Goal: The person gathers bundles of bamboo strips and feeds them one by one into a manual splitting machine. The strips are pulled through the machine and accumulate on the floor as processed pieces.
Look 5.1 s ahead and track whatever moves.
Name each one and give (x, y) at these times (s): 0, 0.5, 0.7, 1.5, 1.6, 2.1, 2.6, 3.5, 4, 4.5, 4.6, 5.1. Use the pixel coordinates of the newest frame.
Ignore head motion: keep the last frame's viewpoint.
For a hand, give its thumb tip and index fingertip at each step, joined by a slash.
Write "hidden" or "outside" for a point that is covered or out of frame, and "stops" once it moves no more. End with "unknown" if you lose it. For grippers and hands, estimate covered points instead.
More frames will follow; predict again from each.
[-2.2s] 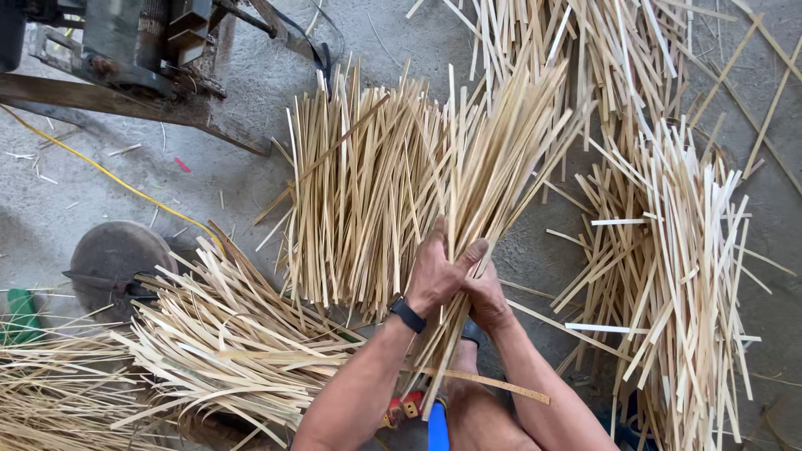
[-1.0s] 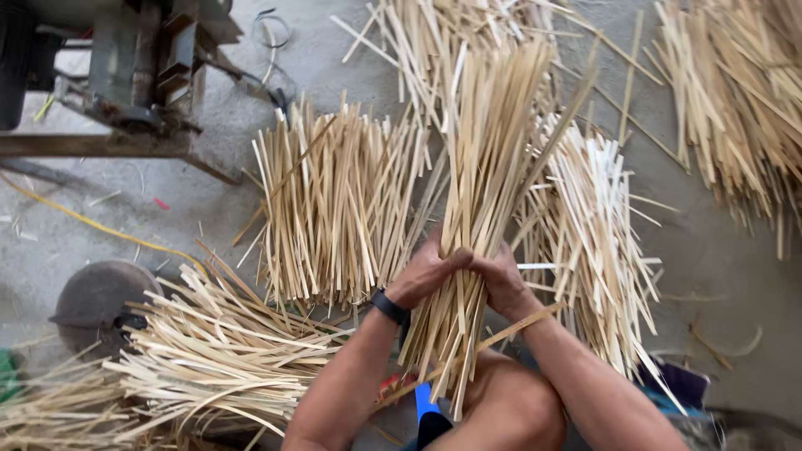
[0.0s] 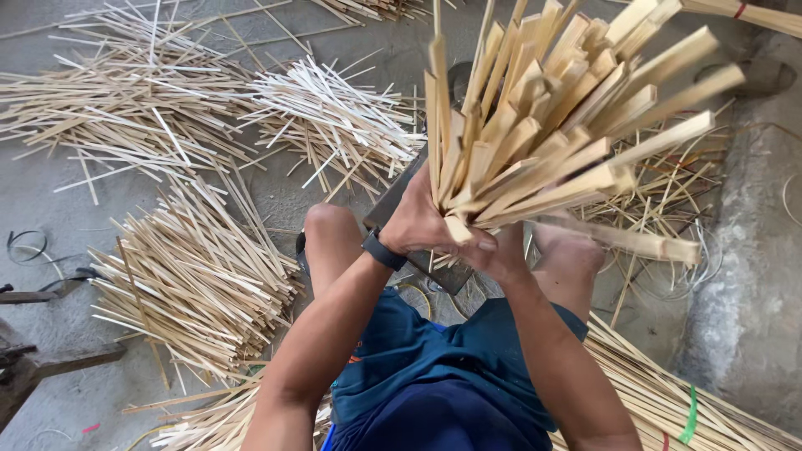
large bundle of bamboo strips: (514, 144) (481, 190) (511, 286) (470, 298) (457, 302) (419, 301) (426, 299) (429, 299) (475, 276) (507, 289) (511, 300) (516, 325)
heap of pale bamboo strips: (338, 119) (338, 119) (338, 119) (338, 119) (338, 119) (323, 46) (321, 77) (320, 109) stops
left hand: (485, 241)/(470, 144) (516, 235)/(508, 196) (501, 262)/(508, 255) (358, 132)/(350, 151) (379, 138)/(351, 175) (362, 160)/(330, 172) (352, 176)/(306, 189) (408, 216)/(400, 228) (359, 174)/(339, 172) (475, 281)/(480, 281) (485, 288)/(484, 287) (442, 281)/(431, 281)
right hand: (453, 245)/(469, 201) (511, 283)/(540, 212) (511, 324)/(523, 264) (486, 328)/(509, 257) (483, 323)/(509, 254) (490, 310)/(517, 246) (497, 302)/(523, 243) (503, 283)/(521, 227) (492, 313)/(501, 255) (505, 292)/(507, 265) (510, 294)/(500, 277) (542, 297)/(535, 295)

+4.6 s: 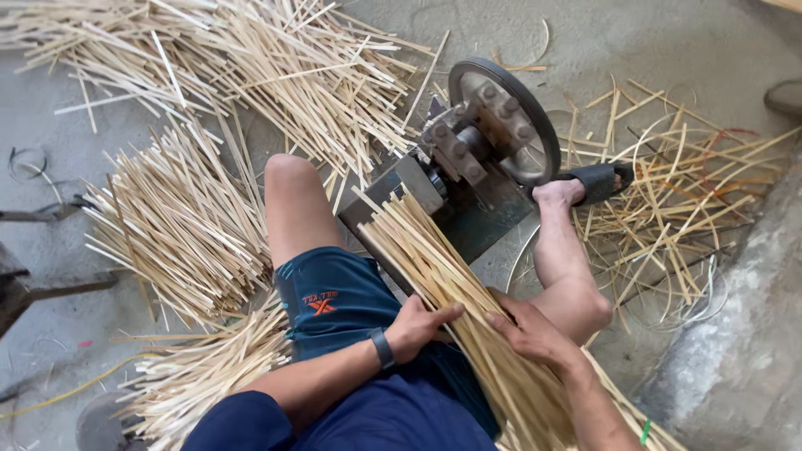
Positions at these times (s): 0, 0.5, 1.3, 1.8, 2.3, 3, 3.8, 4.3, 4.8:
large bundle of bamboo strips: (482, 326) (483, 356) (456, 327) stops
handful of thin bamboo strips: hidden hidden hidden hidden (360, 18) (395, 51) (390, 55) (403, 48) (385, 34)
single bamboo strip: hidden hidden (548, 279) (401, 49) hidden hidden hidden hidden hidden
single bamboo strip: hidden hidden hidden hidden hidden hidden (529, 250) (367, 20) hidden
single bamboo strip: hidden hidden hidden hidden hidden hidden hidden (535, 316) (599, 302)
left hand: (459, 306)/(463, 299) (414, 292)/(409, 282) (423, 89)/(405, 76) (416, 49)/(430, 45) (360, 38)/(375, 33) (412, 56)/(420, 69) (413, 62)/(414, 71) (410, 60)/(426, 74) (396, 51)/(409, 71)
right hand: (486, 314)/(482, 290) (520, 323)/(514, 318) (554, 282)/(555, 279) (508, 312)/(509, 309) (581, 319)/(589, 306) (509, 330)/(513, 322) (567, 296)/(573, 289) (537, 325)/(535, 320) (583, 294)/(593, 285)

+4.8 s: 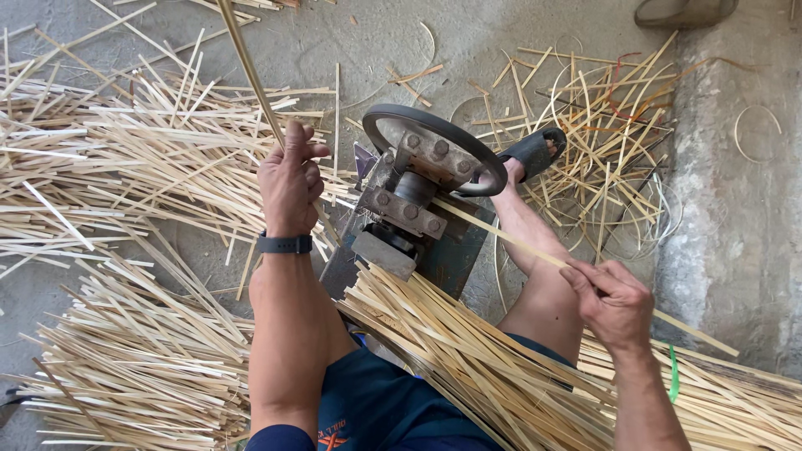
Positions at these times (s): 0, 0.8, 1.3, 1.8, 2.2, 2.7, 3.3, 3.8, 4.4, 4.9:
handful of thin bamboo strips: (269, 113) (300, 116) (250, 119) (269, 113) (300, 120) (294, 122) (305, 121) (226, 117) (280, 122) (253, 108)
single bamboo strip: (583, 276) (284, 116) hidden hidden hidden hidden hidden hidden hidden hidden
single bamboo strip: hidden hidden (546, 310) (566, 273) (371, 177) hidden hidden hidden hidden hidden
single bamboo strip: hidden hidden hidden hidden hidden (582, 294) (325, 147) hidden hidden hidden
single bamboo strip: hidden hidden hidden hidden hidden hidden hidden (560, 304) (491, 234) (213, 110)
left hand: (290, 126)/(311, 134) (318, 124)/(337, 133) (259, 122)/(284, 120) (307, 128)/(311, 132) (333, 135)/(338, 133) (327, 132)/(331, 132) (333, 137)/(340, 138) (248, 125)/(274, 122) (329, 142)/(321, 133) (272, 123)/(299, 131)
right hand: (566, 274)/(571, 261) (490, 323)/(490, 315) (568, 321)/(567, 313) (567, 282)/(571, 268) (525, 302)/(523, 289) (595, 305)/(595, 296) (533, 303)/(530, 290) (584, 316)/(580, 307) (550, 276)/(552, 258) (558, 325)/(555, 312)

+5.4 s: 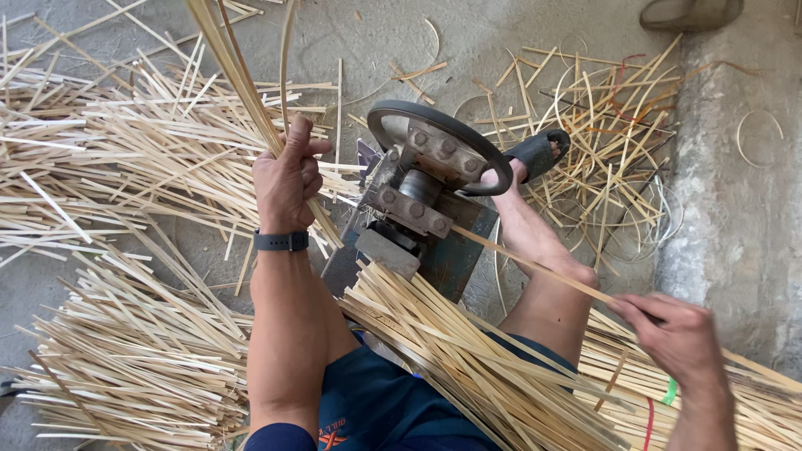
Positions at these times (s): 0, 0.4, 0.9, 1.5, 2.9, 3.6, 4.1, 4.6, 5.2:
handful of thin bamboo strips: (261, 115) (291, 117) (253, 116) (270, 114) (199, 119) (272, 106) (279, 103) (310, 164) (364, 211)
single bamboo strip: (595, 294) (453, 222) (224, 107) hidden hidden hidden hidden hidden hidden
single bamboo strip: hidden hidden (533, 307) (566, 274) hidden hidden hidden hidden hidden
single bamboo strip: hidden hidden hidden hidden hidden hidden hidden (451, 117) (565, 168)
left hand: (297, 120)/(307, 135) (340, 140)/(342, 143) (270, 116)/(298, 122) (327, 134)/(327, 133) (227, 125)/(258, 128) (310, 128)/(320, 110) (298, 181)/(329, 191) (340, 270)/(362, 253) (374, 301)/(388, 300)
right hand: (616, 305)/(621, 298) (544, 276)/(553, 265) (544, 317)/(539, 308) (543, 262)/(546, 255) (600, 296)/(605, 288) (532, 277)/(535, 266) (325, 187)/(330, 141) (419, 163)/(410, 141) (527, 202)/(524, 167)

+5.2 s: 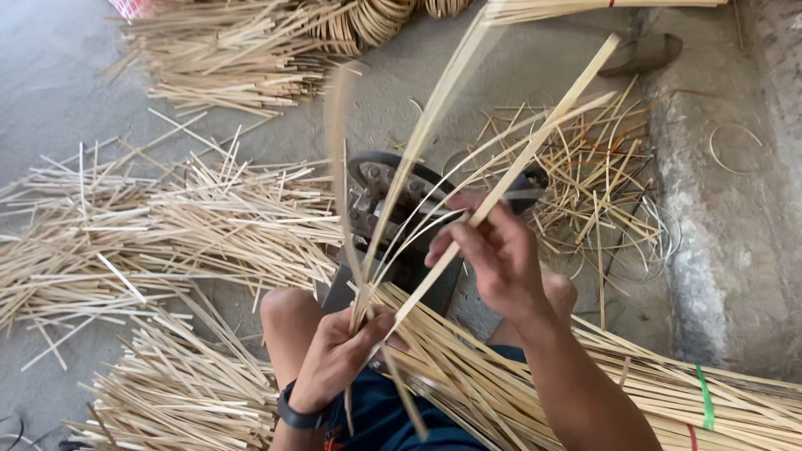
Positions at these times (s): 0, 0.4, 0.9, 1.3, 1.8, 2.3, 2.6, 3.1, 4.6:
handful of thin bamboo strips: (373, 251) (187, 239) (268, 215) (275, 203) (294, 194) (323, 192) (279, 197) (283, 199) (334, 195)
single bamboo strip: (495, 194) (600, 294) (464, 263) hidden hidden hidden hidden hidden hidden
single bamboo strip: hidden hidden hidden (506, 342) (553, 292) (291, 177) hidden hidden hidden
single bamboo strip: hidden hidden hidden hidden hidden hidden hidden (584, 309) (538, 227)
left hand: (383, 321)/(396, 323) (222, 264)/(259, 260) (293, 221)/(309, 233) (292, 199)/(312, 209) (318, 204)/(321, 205) (342, 196)/(356, 202) (294, 196)/(313, 197) (309, 197)/(325, 208) (365, 244)/(373, 233)
right hand: (473, 219)/(469, 197) (545, 280)/(546, 269) (489, 281)/(493, 277) (516, 353)/(513, 344) (513, 289)/(514, 276) (497, 371)/(494, 366) (508, 367)/(507, 366) (584, 317)/(579, 301) (479, 287)/(478, 263)

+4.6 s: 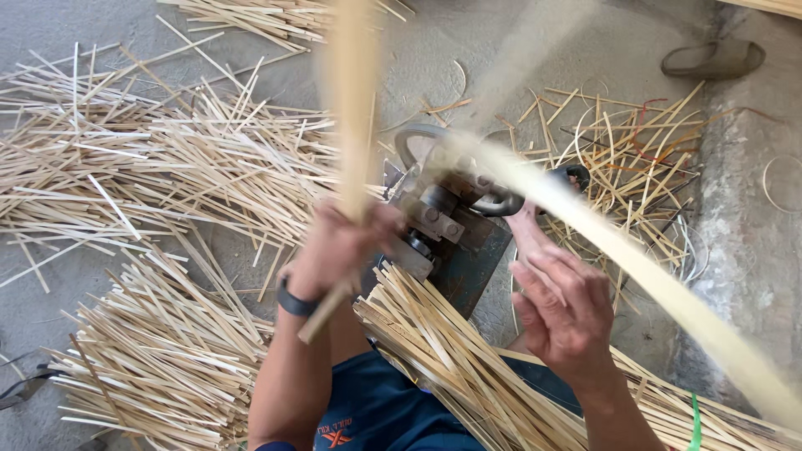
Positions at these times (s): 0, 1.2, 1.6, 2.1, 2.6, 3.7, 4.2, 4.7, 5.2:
handful of thin bamboo strips: (353, 157) (296, 146) (302, 147) (309, 146) (318, 149) (425, 173) (249, 154) (294, 153) (302, 147)
single bamboo strip: hidden hidden (556, 345) (627, 328) (502, 264) hidden hidden hidden hidden
single bamboo strip: hidden hidden hidden hidden hidden (530, 256) (625, 322) hidden hidden
left hand: (383, 220)/(394, 208) (347, 163)/(348, 163) (346, 158)/(352, 160) (355, 160)/(359, 161) (362, 162)/(372, 170) (406, 256)/(421, 253) (288, 167)/(305, 168) (337, 161)/(338, 164) (342, 155)/(341, 156)
right hand: (514, 293)/(520, 267) (524, 291)/(528, 291) (538, 351)/(542, 347) (616, 331)/(623, 316) (543, 301)/(547, 286) (526, 262)/(520, 247) (534, 291)/(536, 276) (514, 304)/(515, 296) (531, 338)/(532, 322)

